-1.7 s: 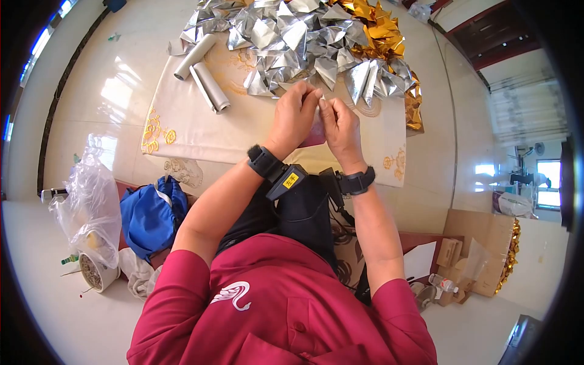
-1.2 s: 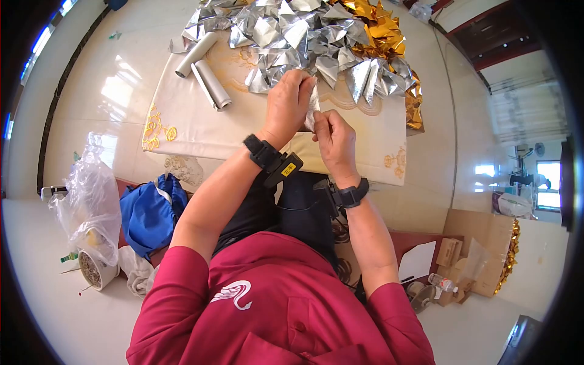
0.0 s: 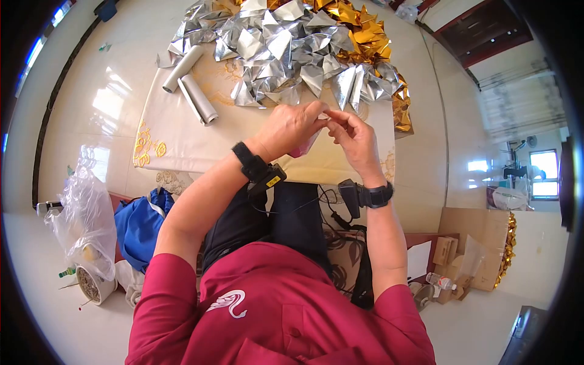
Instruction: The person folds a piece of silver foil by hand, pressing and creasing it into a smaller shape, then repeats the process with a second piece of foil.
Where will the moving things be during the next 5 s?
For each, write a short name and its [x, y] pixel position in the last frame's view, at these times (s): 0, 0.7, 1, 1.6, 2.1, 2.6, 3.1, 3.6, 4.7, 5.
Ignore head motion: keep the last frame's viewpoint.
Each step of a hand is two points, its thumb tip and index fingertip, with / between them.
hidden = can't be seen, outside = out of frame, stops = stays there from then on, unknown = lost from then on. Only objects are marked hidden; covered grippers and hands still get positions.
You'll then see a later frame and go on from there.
silver foil piece: [308, 140] [347, 92] [349, 84] [351, 86] [340, 87] [341, 96] [331, 106] [329, 121] [317, 121] [319, 118]
left hand: [325, 124]/[323, 110] [343, 111]/[340, 94] [349, 92]/[340, 85] [342, 96]/[342, 86] [335, 85]/[331, 81] [325, 84]/[323, 86] [326, 89]/[321, 92] [305, 116]/[304, 107] [301, 112]/[306, 94] [303, 118]/[305, 115]
right hand: [328, 123]/[327, 114] [367, 113]/[367, 113] [350, 105]/[348, 105] [348, 101]/[354, 95] [339, 88]/[336, 89] [343, 96]/[344, 94] [336, 102]/[337, 95] [339, 116]/[340, 108] [328, 125]/[323, 120] [326, 125]/[327, 112]

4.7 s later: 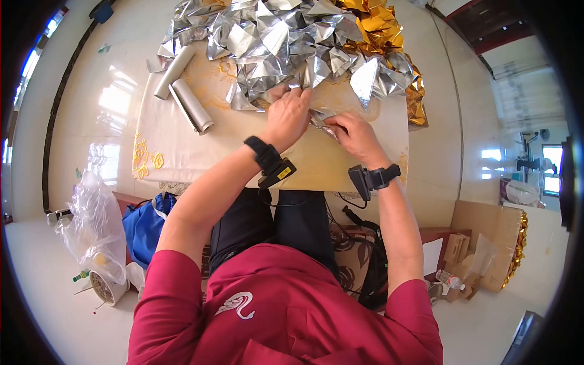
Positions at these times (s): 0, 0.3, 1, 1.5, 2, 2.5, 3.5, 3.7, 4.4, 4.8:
silver foil piece: [322, 122] [325, 119] [324, 121] [326, 122] [327, 120] [332, 122] [331, 122] [331, 119] [337, 121] [336, 120]
left hand: [305, 112]/[310, 92] [306, 119]/[309, 116] [307, 116]/[304, 112] [307, 123]/[312, 119] [310, 123]/[311, 118] [310, 121]/[311, 120] [310, 117]/[309, 116] [310, 118]/[310, 117] [309, 126]/[308, 125] [309, 125]/[309, 123]
right hand: [334, 127]/[329, 122] [332, 127]/[333, 114] [336, 133]/[338, 129] [340, 139]/[341, 135] [338, 139]/[338, 131] [338, 140]/[343, 122] [333, 140]/[332, 128] [331, 136]/[331, 126] [339, 132]/[345, 132] [339, 135]/[343, 132]

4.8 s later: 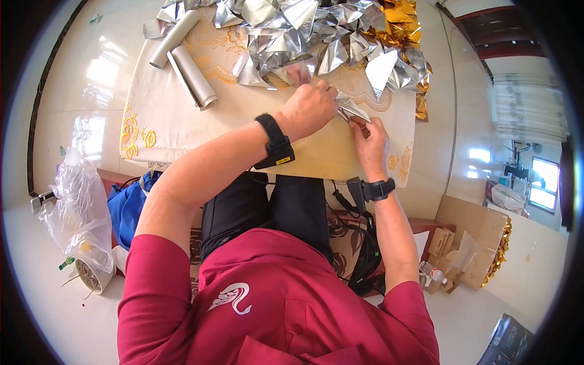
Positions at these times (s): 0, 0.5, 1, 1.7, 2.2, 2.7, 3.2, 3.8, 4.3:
right hand: [351, 123]/[355, 120] [347, 120]/[349, 115] [344, 123]/[347, 120] [340, 122]/[342, 117] [343, 117]/[347, 115] [351, 127]/[358, 127] [357, 133]/[358, 133] [354, 134]/[372, 108] [354, 136]/[351, 125]

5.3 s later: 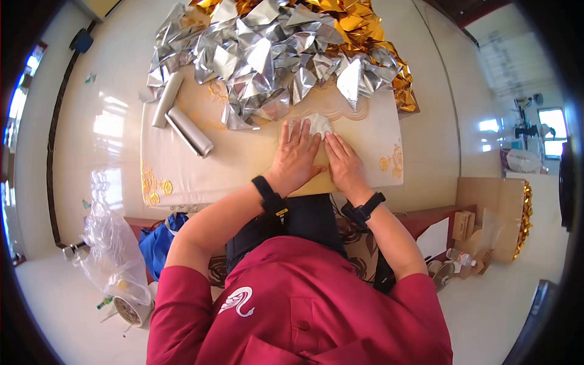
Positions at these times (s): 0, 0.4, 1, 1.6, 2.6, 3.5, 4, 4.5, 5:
silver foil piece: [318, 126] [320, 127] [317, 146] [316, 179] [335, 124] [344, 127] stops
left hand: [322, 167]/[318, 132] [316, 161]/[311, 127] [298, 165]/[304, 148] [303, 200]/[305, 185] [324, 121]/[317, 120] [343, 139]/[338, 133] [340, 134]/[336, 131] [340, 133]/[337, 129] [343, 141]/[348, 128]
right hand: [334, 157]/[328, 141] [337, 155]/[332, 140] [336, 166]/[331, 154] [335, 198]/[331, 190] [351, 111]/[351, 110] [351, 118]/[349, 118] [353, 120]/[348, 114] [351, 120]/[350, 121] [356, 119]/[355, 130]

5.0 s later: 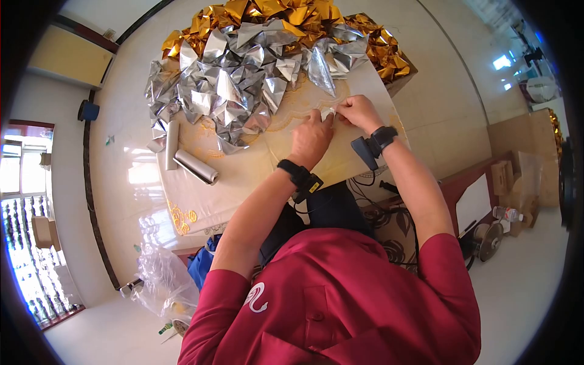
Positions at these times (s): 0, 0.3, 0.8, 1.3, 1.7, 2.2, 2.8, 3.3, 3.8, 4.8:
silver foil piece: [328, 113] [329, 113] [326, 115] [324, 114] [324, 114] [328, 122] [332, 129] [345, 131] [343, 126] [347, 133]
silver foil piece: [320, 72] [320, 72] [319, 70] [311, 76] [317, 95] hidden hidden [328, 118] stops
left hand: [331, 130]/[331, 116] [329, 132]/[332, 118] [325, 132]/[329, 120] [327, 135]/[327, 126] [326, 130]/[326, 120] [318, 133]/[320, 123] [323, 136]/[324, 129] [326, 136]/[323, 132] [334, 145]/[333, 140] [329, 142]/[333, 140]
right hand: [337, 105]/[341, 116] [336, 106]/[341, 113] [326, 77]/[335, 71] [314, 84]/[321, 81] [329, 95]/[330, 89] [344, 122]/[340, 114] [343, 133]/[339, 124] [360, 139]/[357, 121] [362, 130]/[360, 125] [367, 141]/[367, 134]

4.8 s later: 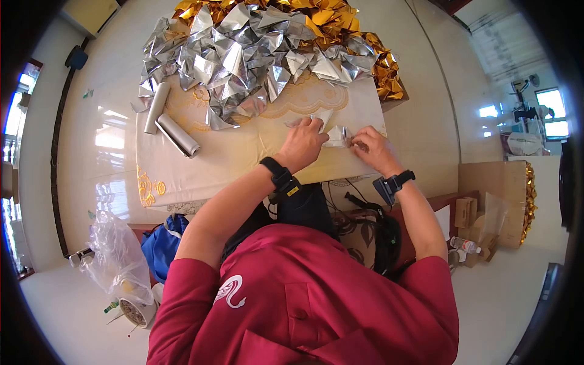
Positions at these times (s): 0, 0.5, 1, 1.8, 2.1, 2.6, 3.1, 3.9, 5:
silver foil piece: [338, 137] [339, 144] [336, 150] [336, 153] [336, 153] [336, 154] [348, 131] [307, 126] [313, 122]
left hand: [319, 142]/[323, 141] [319, 147]/[323, 143] [319, 143]/[318, 142] [318, 145]/[318, 142] [318, 142]/[319, 142] [319, 142]/[317, 142] [318, 138]/[319, 136] [306, 152]/[306, 146] [306, 122]/[299, 107]
right hand: [355, 149]/[356, 143] [352, 180]/[351, 158] [349, 181]/[347, 163] [352, 180]/[350, 167] [353, 180]/[349, 167] [353, 179]/[348, 168] [372, 139]/[370, 138] [322, 115]/[321, 113] [326, 113]/[329, 110]

